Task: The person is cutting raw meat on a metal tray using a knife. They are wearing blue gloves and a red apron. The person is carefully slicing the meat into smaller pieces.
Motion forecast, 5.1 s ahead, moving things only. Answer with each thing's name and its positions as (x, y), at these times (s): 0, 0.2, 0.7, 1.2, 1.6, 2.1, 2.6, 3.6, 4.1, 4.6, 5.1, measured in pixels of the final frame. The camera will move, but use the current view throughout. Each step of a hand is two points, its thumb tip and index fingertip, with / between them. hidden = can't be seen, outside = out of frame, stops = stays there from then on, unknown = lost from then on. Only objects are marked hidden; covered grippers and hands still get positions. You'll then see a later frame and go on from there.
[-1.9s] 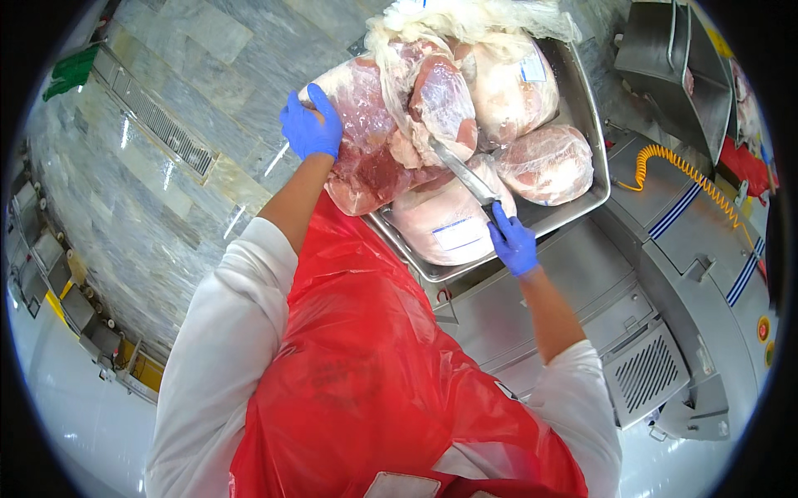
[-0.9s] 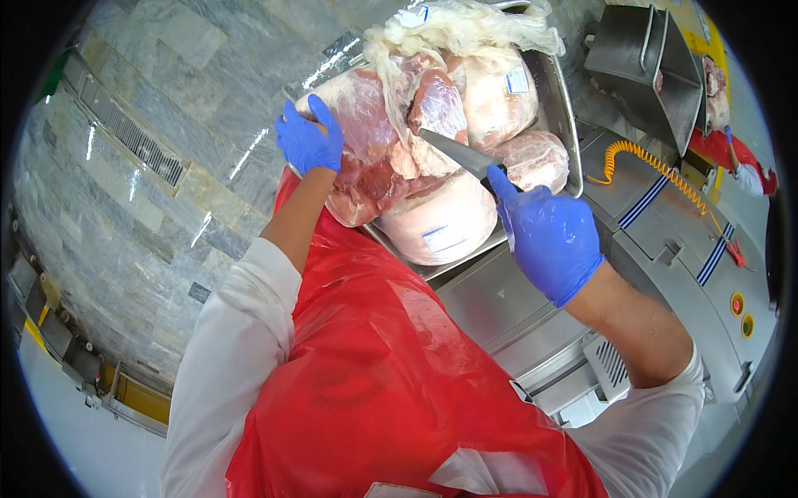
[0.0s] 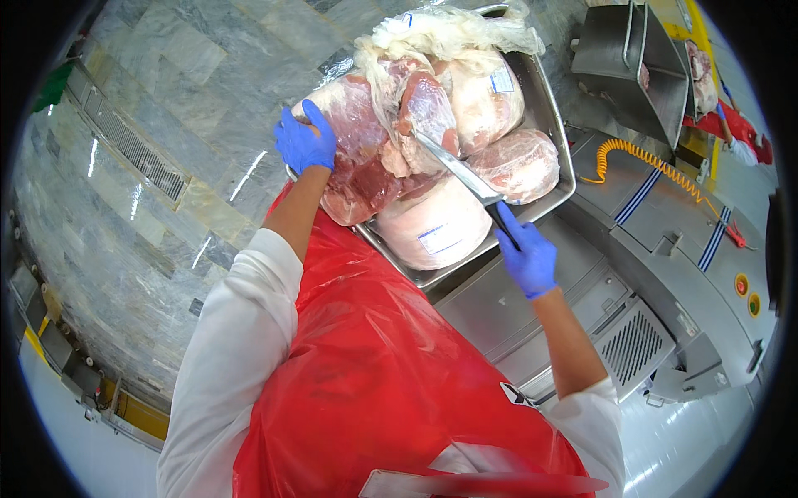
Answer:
black-handled knife: (473, 182) (484, 161) (461, 115) (467, 152) (484, 168) (472, 107) (463, 144) (483, 77) (459, 140) (438, 141) (486, 155)
right hand: (494, 228)/(497, 199) (518, 217)/(518, 184) (515, 154)/(489, 122) (493, 190)/(488, 162) (509, 215)/(511, 184) (514, 144)/(501, 116) (485, 184)/(486, 155) (524, 96)/(517, 86) (474, 183)/(481, 155) (436, 188)/(454, 164) (514, 201)/(512, 168)

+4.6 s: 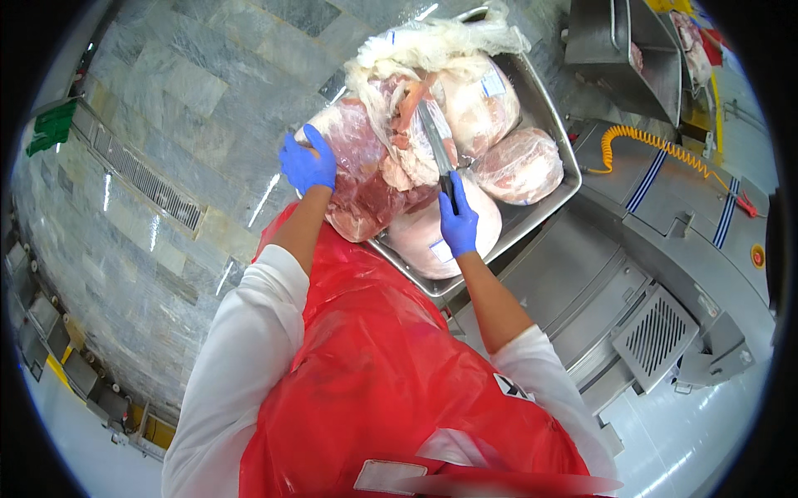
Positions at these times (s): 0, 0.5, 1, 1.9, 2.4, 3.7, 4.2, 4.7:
black-handled knife: (439, 152) (482, 161) (464, 160) (483, 195) (469, 178) (454, 177) (453, 198) (468, 214)
left hand: (311, 127)/(288, 136) (315, 127)/(292, 136) (314, 131)/(291, 139) (315, 125)/(293, 134) (314, 129)/(290, 136) (317, 129)/(291, 137) (321, 125)/(296, 125) (387, 130)/(372, 132)
right hand: (442, 198)/(457, 173) (515, 203)/(509, 171) (489, 199)/(486, 169) (515, 243)/(514, 209) (498, 222)/(491, 189) (480, 218)/(475, 185) (468, 241)/(471, 212) (486, 269)/(492, 237)

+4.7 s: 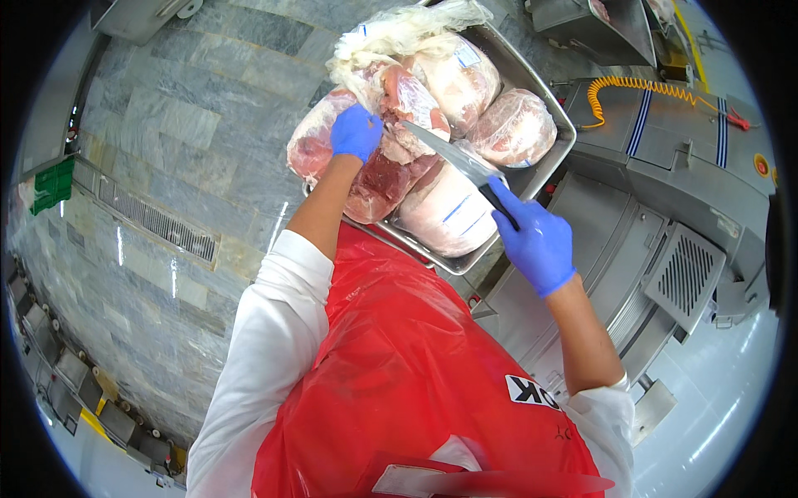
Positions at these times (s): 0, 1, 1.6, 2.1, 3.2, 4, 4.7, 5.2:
black-handled knife: (468, 166) (437, 123) (423, 173) (421, 184) (397, 163) (401, 204) (409, 154) (402, 141)
left hand: (378, 116)/(365, 121) (339, 132)/(317, 114) (331, 129)/(309, 111) (357, 134)/(359, 107) (366, 133)/(371, 116) (362, 105)/(370, 98) (397, 100)/(405, 93) (396, 101)/(410, 90)
right hand: (499, 215)/(496, 182) (472, 150)/(462, 133) (434, 219)/(442, 190) (429, 230)/(439, 203) (391, 207)/(410, 184) (395, 258)/(415, 226) (411, 199)/(419, 188) (402, 184)/(411, 176)

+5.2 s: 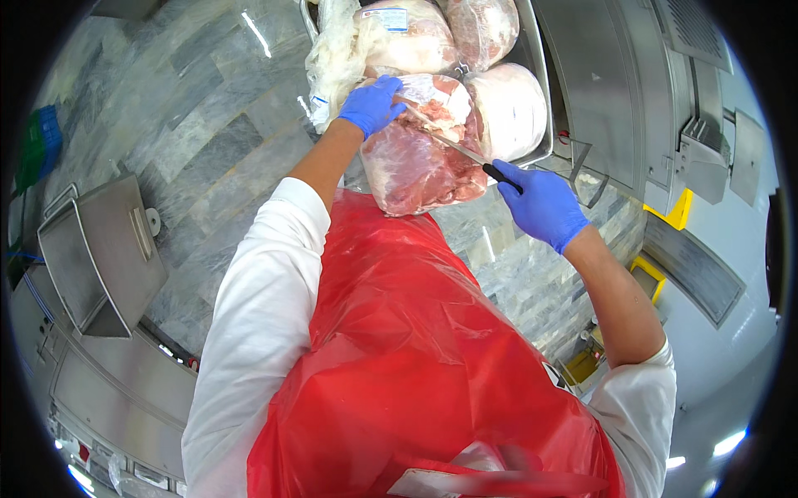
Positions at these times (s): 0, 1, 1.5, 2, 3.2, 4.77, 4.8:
black-handled knife: (468, 153) (448, 174) (448, 179) (493, 141) (506, 138) (461, 168) (461, 168)
left hand: (401, 105)/(397, 87) (393, 102)/(391, 84) (394, 107)/(395, 88) (411, 115)/(416, 109) (412, 101)/(407, 101) (399, 127)/(400, 130) (398, 127)/(400, 130)
right hand: (502, 186)/(495, 168) (453, 220)/(461, 194) (457, 222)/(465, 197) (521, 164)/(517, 151) (530, 159)/(520, 144) (473, 209)/(475, 186) (473, 209)/(474, 187)

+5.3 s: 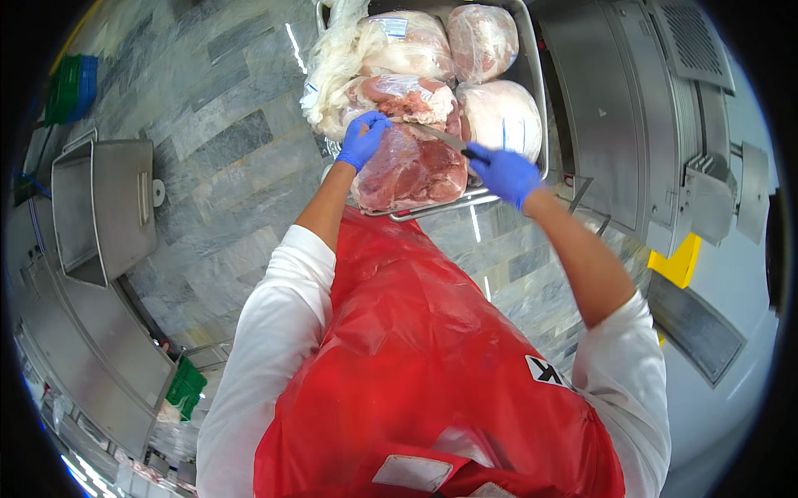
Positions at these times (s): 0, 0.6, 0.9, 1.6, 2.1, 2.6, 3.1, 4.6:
black-handled knife: (453, 141) (447, 160) (463, 160) (442, 147) (434, 177) (444, 174) (444, 139) (449, 173)
left hand: (385, 122)/(389, 125) (382, 115)/(388, 118) (383, 114)/(389, 117) (391, 94)/(389, 95) (390, 96)/(386, 98) (386, 89)/(385, 90) (390, 89)/(388, 92) (303, 102)/(304, 101)
right hand: (472, 170)/(469, 153) (460, 199)/(463, 173) (492, 191)/(491, 168) (461, 170)/(462, 157) (433, 225)/(441, 197) (460, 218)/(463, 192) (471, 158)/(467, 149) (464, 206)/(467, 185)

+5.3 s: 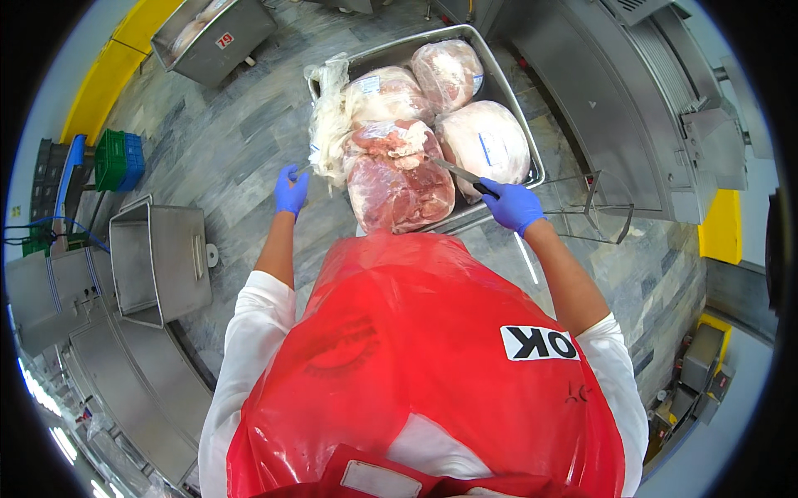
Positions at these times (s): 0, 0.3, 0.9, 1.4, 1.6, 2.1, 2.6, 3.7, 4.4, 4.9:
black-handled knife: (466, 176) (495, 172) (457, 175) (406, 178) (397, 174) (402, 195) (406, 193) (398, 173) (391, 195) (394, 175)
left hand: (305, 173)/(294, 166) (309, 194)/(300, 188) (359, 169)/(349, 157) (360, 156)/(360, 152) (353, 152)/(352, 150) (330, 157)/(327, 154) (359, 155)/(351, 163) (379, 153)/(380, 158) (366, 144)/(366, 146) (365, 163)/(366, 171)
right hand: (483, 198)/(482, 184) (498, 200)/(495, 187) (478, 201)/(477, 185) (419, 203)/(424, 188) (407, 191)/(414, 180) (404, 230)/(414, 209) (414, 220)/(422, 201) (410, 194)/(418, 184) (394, 232)/(405, 211) (398, 203)/(405, 183)

